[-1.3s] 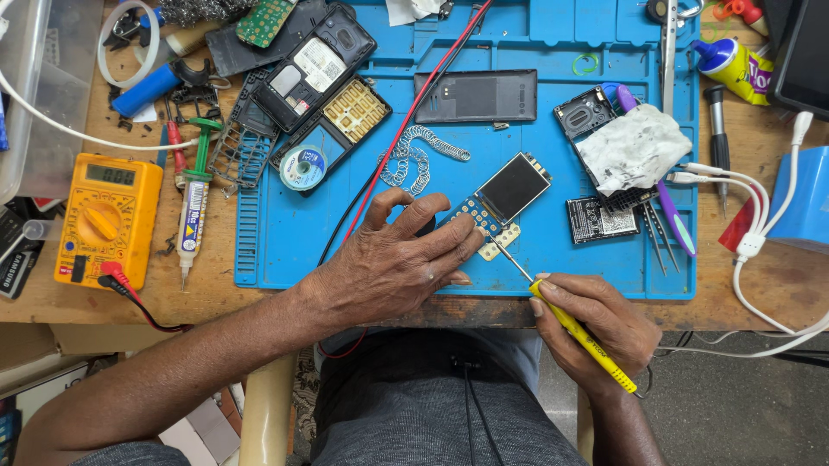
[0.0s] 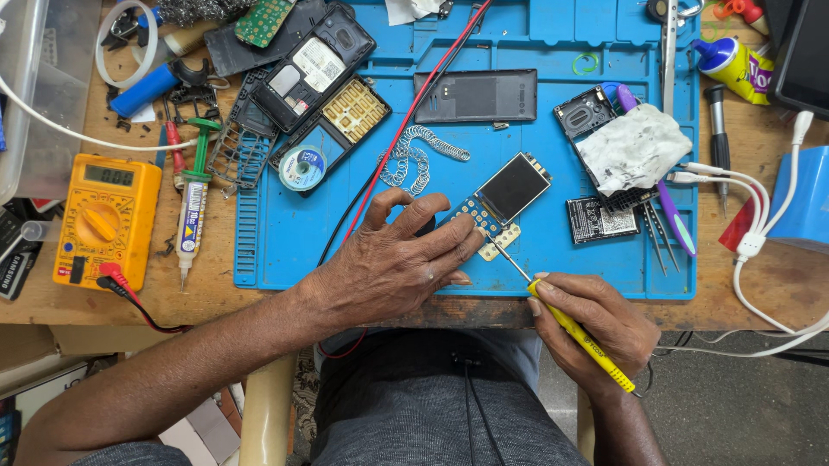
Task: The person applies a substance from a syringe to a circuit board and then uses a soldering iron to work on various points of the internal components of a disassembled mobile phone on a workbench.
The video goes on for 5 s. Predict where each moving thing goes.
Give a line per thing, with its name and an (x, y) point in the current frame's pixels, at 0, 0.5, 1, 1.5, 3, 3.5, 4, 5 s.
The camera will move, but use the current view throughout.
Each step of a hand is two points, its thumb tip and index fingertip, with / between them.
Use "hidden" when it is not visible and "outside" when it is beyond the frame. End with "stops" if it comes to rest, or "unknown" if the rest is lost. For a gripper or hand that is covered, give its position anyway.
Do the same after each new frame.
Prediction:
yellow soldering iron: (573, 328) (577, 330) (569, 327) (576, 329) (568, 329) (575, 327) (572, 327) (590, 329)
right hand: (534, 295)/(545, 282) (538, 296)/(549, 283) (532, 294)/(543, 281) (537, 295)/(549, 281) (532, 295)/(542, 282) (539, 294)/(550, 280) (535, 294)/(546, 281) (553, 294)/(568, 281)

